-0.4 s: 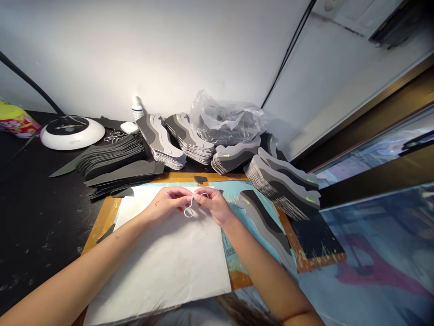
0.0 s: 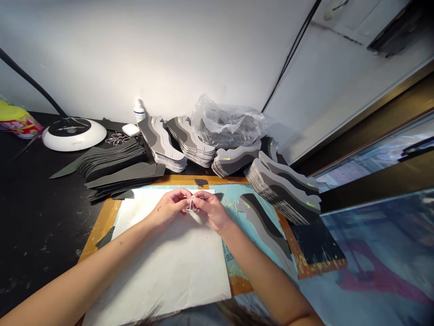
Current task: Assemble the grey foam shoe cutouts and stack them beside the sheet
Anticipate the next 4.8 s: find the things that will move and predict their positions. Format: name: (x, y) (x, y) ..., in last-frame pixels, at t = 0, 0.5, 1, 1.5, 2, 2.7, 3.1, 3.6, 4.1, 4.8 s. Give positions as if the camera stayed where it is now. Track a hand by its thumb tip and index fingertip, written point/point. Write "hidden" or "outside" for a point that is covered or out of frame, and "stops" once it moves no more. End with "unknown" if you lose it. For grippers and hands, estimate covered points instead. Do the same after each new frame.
thin white rubber band: (191, 205) (193, 203) (195, 196) (193, 197) (191, 198) (192, 200) (191, 195) (193, 196) (192, 195) (195, 191)
left hand: (193, 200)/(190, 202) (191, 204)/(190, 206) (193, 195)/(193, 195) (188, 193)/(186, 201) (184, 186)/(174, 200) (186, 200)/(189, 199) (189, 193)/(188, 196) (191, 198)/(188, 198) (185, 196)/(184, 198) (185, 194)/(184, 195)
right hand: (192, 200)/(191, 202) (195, 198)/(195, 201) (196, 195)/(193, 197) (199, 196)/(197, 197) (195, 200)/(193, 203) (195, 201)/(192, 202) (194, 196)/(192, 196) (196, 196)/(195, 197) (197, 195)/(197, 197) (204, 190)/(203, 193)

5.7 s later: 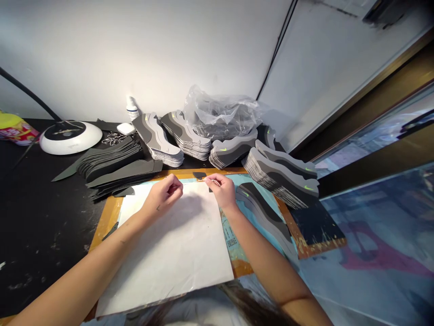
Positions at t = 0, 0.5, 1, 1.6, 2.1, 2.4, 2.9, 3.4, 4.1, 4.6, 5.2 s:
thin white rubber band: (195, 182) (193, 184) (203, 179) (193, 186) (200, 180) (206, 178) (192, 185) stops
left hand: (178, 189)/(178, 192) (182, 188)/(183, 189) (180, 188)/(180, 190) (186, 190)/(186, 191) (179, 190)/(179, 189) (180, 190)/(179, 190) (186, 189)/(187, 191) (185, 189)/(185, 190) (188, 187)/(190, 187) (188, 192)/(193, 190) (188, 186)/(189, 184)
right hand: (206, 179)/(205, 182) (200, 183)/(199, 185) (222, 172)/(222, 176) (199, 186)/(199, 189) (220, 176)/(218, 179) (232, 174)/(228, 175) (195, 187)/(196, 190) (197, 186)/(199, 190) (193, 185)/(195, 182) (193, 184)/(191, 182) (191, 188)/(192, 190)

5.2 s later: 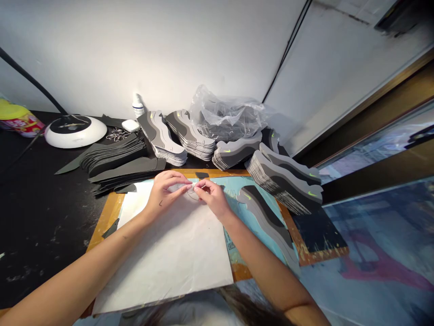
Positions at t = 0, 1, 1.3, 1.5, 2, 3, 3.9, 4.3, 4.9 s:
thin white rubber band: (193, 187) (202, 179) (195, 190) (193, 193) (193, 193) (198, 190) stops
left hand: (191, 186)/(192, 183) (191, 189)/(190, 191) (191, 191)/(194, 194) (192, 191)/(192, 194) (193, 191)/(191, 191) (196, 191)/(194, 195) (194, 190)/(194, 191) (193, 188)/(191, 191) (192, 189)/(190, 193)
right hand: (194, 188)/(195, 190) (205, 179)/(203, 181) (195, 192)/(193, 195) (194, 194)/(193, 196) (195, 192)/(193, 196) (201, 186)/(199, 187) (201, 187)/(198, 189) (206, 185)/(204, 186) (207, 184)/(204, 185)

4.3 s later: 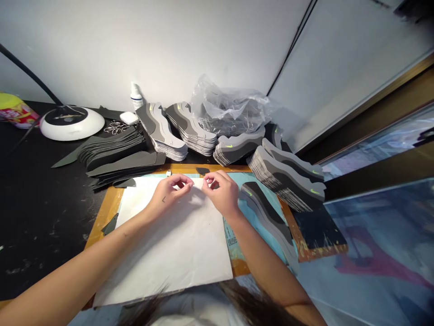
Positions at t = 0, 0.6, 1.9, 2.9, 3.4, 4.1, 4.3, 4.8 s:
thin white rubber band: (198, 184) (198, 183) (195, 179) (196, 182) (194, 184) (193, 187) (197, 189) (189, 180)
left hand: (194, 184)/(192, 186) (193, 184)/(190, 188) (186, 182)/(183, 185) (196, 183)/(193, 191) (185, 181)/(187, 183) (187, 183)/(192, 184) (190, 185)/(193, 188) (180, 171)/(177, 172)
right hand: (207, 180)/(204, 181) (208, 179)/(205, 181) (205, 179)/(200, 182) (195, 181)/(193, 182) (197, 184)/(197, 190) (193, 187)/(191, 196) (195, 185)/(191, 194) (198, 184)/(195, 193)

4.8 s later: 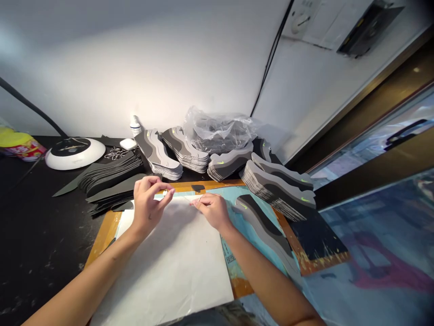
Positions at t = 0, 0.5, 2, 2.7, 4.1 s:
thin white rubber band: (184, 198) (191, 201) (193, 198) (195, 197) (189, 201)
left hand: (175, 191)/(173, 192) (184, 201)/(187, 201) (187, 204)/(184, 207) (186, 200)/(186, 200) (186, 201)/(186, 201)
right hand: (193, 202)/(191, 211) (192, 202)/(192, 207) (188, 204)/(187, 207) (193, 198)/(191, 200) (190, 202)/(188, 202)

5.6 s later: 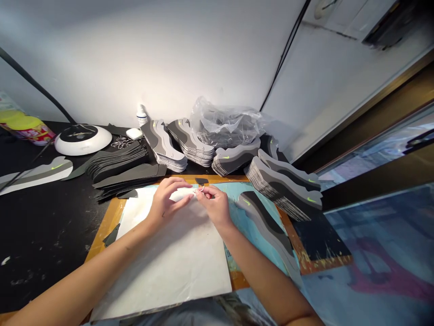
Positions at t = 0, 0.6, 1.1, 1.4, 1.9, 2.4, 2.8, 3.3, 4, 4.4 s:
left hand: (191, 194)/(191, 190) (190, 191)/(190, 183) (186, 189)/(186, 193) (184, 187)/(184, 190) (188, 194)/(192, 193) (184, 189)/(182, 193) (189, 192)/(192, 192) stops
right hand: (197, 191)/(195, 194) (197, 191)/(195, 194) (196, 191)/(195, 197) (199, 191)/(199, 193) (196, 193)/(197, 196) (213, 184)/(212, 187) (196, 190)/(193, 189) (207, 182)/(203, 183) (201, 185)/(195, 187) (200, 186)/(193, 189)

